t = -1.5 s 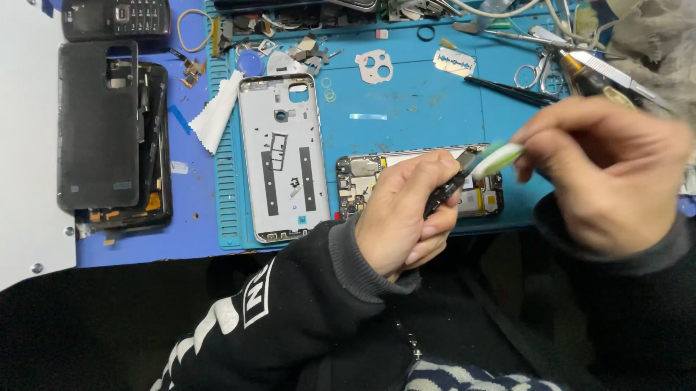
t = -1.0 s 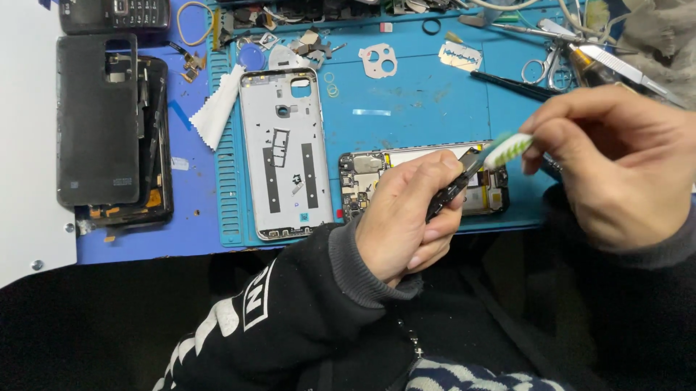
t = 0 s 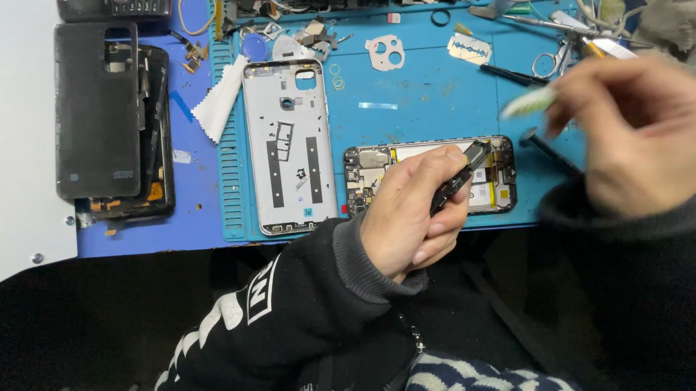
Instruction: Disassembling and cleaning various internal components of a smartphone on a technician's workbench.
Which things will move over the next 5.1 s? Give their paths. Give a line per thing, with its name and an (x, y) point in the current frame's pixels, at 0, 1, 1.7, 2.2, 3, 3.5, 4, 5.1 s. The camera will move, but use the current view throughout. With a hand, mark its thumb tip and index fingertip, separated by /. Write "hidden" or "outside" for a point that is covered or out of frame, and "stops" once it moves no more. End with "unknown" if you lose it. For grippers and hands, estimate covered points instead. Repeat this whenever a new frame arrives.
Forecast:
green and white toothbrush: (531, 103) (597, 121) (490, 189) (525, 106) (485, 195) (525, 125) (486, 160) (540, 120)
black phone loudspeaker module: (460, 175) (468, 172) (474, 172) (465, 173) (460, 166) (455, 179) (452, 161) (436, 148)
left hand: (451, 153)/(458, 194) (458, 162)/(446, 202) (465, 171)/(457, 194) (456, 165)/(449, 195) (457, 155)/(437, 175) (454, 154)/(439, 175) (451, 137)/(432, 158) (430, 126)/(414, 142)
right hand: (563, 103)/(553, 105) (626, 103)/(605, 107) (528, 155)/(516, 156) (568, 110)/(557, 112) (537, 159)/(531, 157) (554, 109)/(542, 122) (543, 115)/(531, 108) (575, 97)/(572, 101)

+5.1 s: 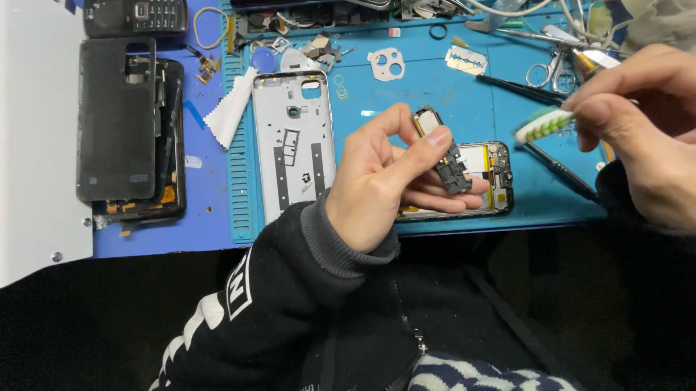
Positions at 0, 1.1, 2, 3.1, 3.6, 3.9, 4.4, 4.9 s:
green and white toothbrush: (545, 126) (484, 154) (540, 136) (563, 87) (554, 130) (500, 156) (465, 193) (471, 205)
black phone loudspeaker module: (444, 152) (452, 159) (492, 192) (457, 173) (459, 168) (458, 167) (470, 149) (473, 152)
left hand: (439, 131)/(423, 147) (449, 146)/(434, 162) (467, 145)/(497, 145) (453, 152)/(472, 142) (451, 144)/(454, 142) (453, 147)/(456, 141) (464, 144)/(456, 133) (463, 140)/(455, 129)
right hand: (578, 104)/(575, 108) (537, 123)/(528, 118) (577, 197)/(538, 157) (574, 100)/(566, 110) (584, 103)/(576, 113) (512, 160)/(509, 157) (511, 172)/(504, 162) (525, 167)/(515, 159)

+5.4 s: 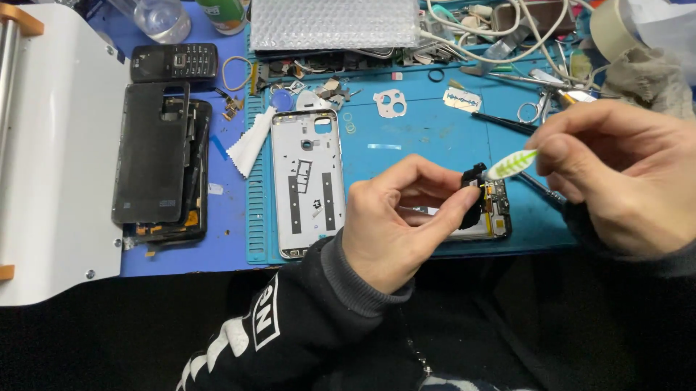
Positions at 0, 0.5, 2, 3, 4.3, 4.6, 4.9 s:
green and white toothbrush: (513, 164) (545, 127) (582, 155) stops
black phone loudspeaker module: (472, 195) (461, 208) (512, 204) (441, 188) (506, 203) (502, 199) (500, 202)
left hand: (470, 199)/(461, 186) (459, 210)/(448, 198) (483, 226)/(519, 155) (426, 221)/(441, 147) (494, 231)/(518, 160) (497, 226)/(510, 166) (502, 207)/(505, 171)
right hand: (546, 138)/(541, 138) (575, 134)/(574, 136) (532, 231)/(533, 206) (603, 240)/(598, 218) (518, 254)/(515, 236) (517, 254)/(512, 236) (515, 252)/(509, 235)

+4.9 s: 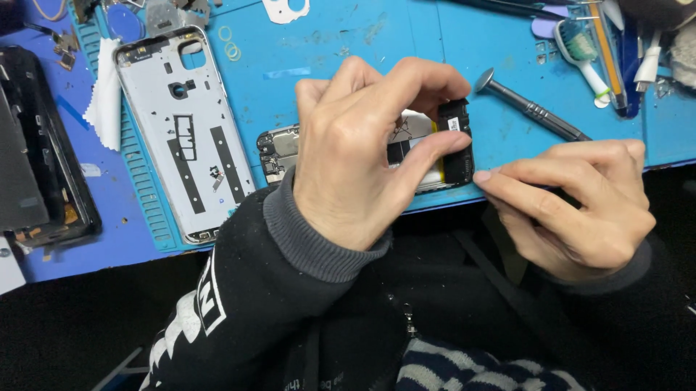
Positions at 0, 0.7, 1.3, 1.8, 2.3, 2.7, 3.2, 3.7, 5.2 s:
black phone loudspeaker module: (457, 141) (459, 143) (464, 138) (470, 137) (476, 124) hidden hidden hidden (485, 112)
left hand: (464, 145)/(461, 90) (468, 119)/(452, 95) (469, 157)/(474, 82) (469, 156)/(471, 86) (480, 150)/(469, 94) (484, 137)/(464, 94) (458, 124)/(454, 95) (470, 144)/(458, 121) (486, 167)/(459, 77)
right hand: (499, 185)/(485, 172) (493, 181)/(487, 170) (496, 184)/(491, 172) (502, 196)/(481, 179) (512, 191)/(489, 175) (509, 181)/(487, 162) (507, 186)/(487, 168) (510, 184)/(495, 167) (534, 183)/(502, 158)

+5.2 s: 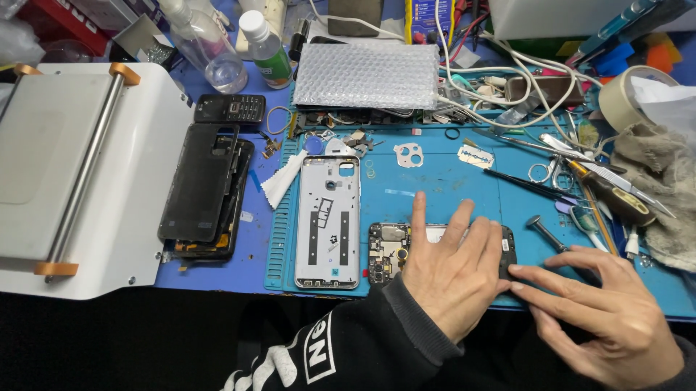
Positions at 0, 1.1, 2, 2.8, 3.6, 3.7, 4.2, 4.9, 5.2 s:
black phone loudspeaker module: (508, 253) (497, 264) (504, 269) (502, 259) (504, 265) (505, 265) (502, 258) stops
left hand: (509, 286)/(495, 229) (479, 308)/(480, 274) (482, 307)/(482, 300) (490, 310)/(484, 278) (509, 336)/(489, 269) (510, 335)/(490, 270) (501, 323)/(493, 269) (499, 275)/(485, 261) (506, 328)/(498, 281)
right hand: (541, 310)/(519, 284) (557, 341)/(519, 299) (534, 287)/(499, 256) (541, 289)/(502, 257) (560, 293)/(513, 256) (563, 291)/(518, 256) (553, 262)/(514, 235) (531, 261)/(505, 237) (541, 266)/(508, 237)

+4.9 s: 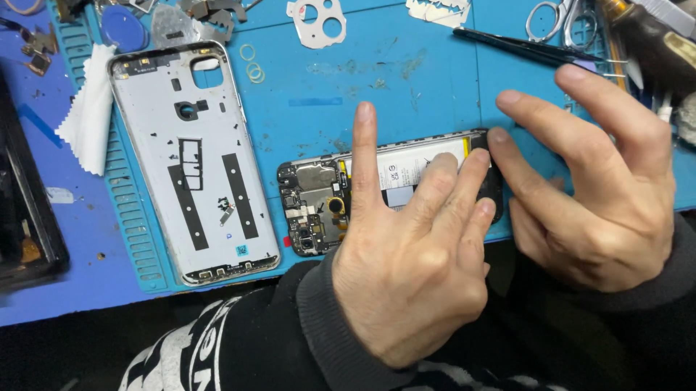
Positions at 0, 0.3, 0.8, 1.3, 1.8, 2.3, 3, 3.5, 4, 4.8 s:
black phone loudspeaker module: (489, 177) (488, 177) (495, 180) (502, 184) (513, 193) (513, 200) (493, 190) (495, 190) (505, 195) (514, 173)
left hand: (486, 219)/(465, 193) (484, 278)/(477, 212) (494, 268)/(483, 213) (481, 266)/(518, 199) (506, 218)/(526, 167) (488, 277)/(520, 165) (475, 280)/(482, 166) (462, 249)/(466, 188) (476, 276)/(495, 177) (514, 236)/(509, 158)
right hand: (522, 172)/(493, 142) (534, 177)/(497, 141) (541, 216)/(517, 186) (555, 208)/(517, 188) (556, 215)/(518, 190) (549, 214)/(526, 190) (540, 220)/(508, 195) (514, 239)/(498, 207) (526, 240)/(513, 210) (520, 231)/(512, 201)

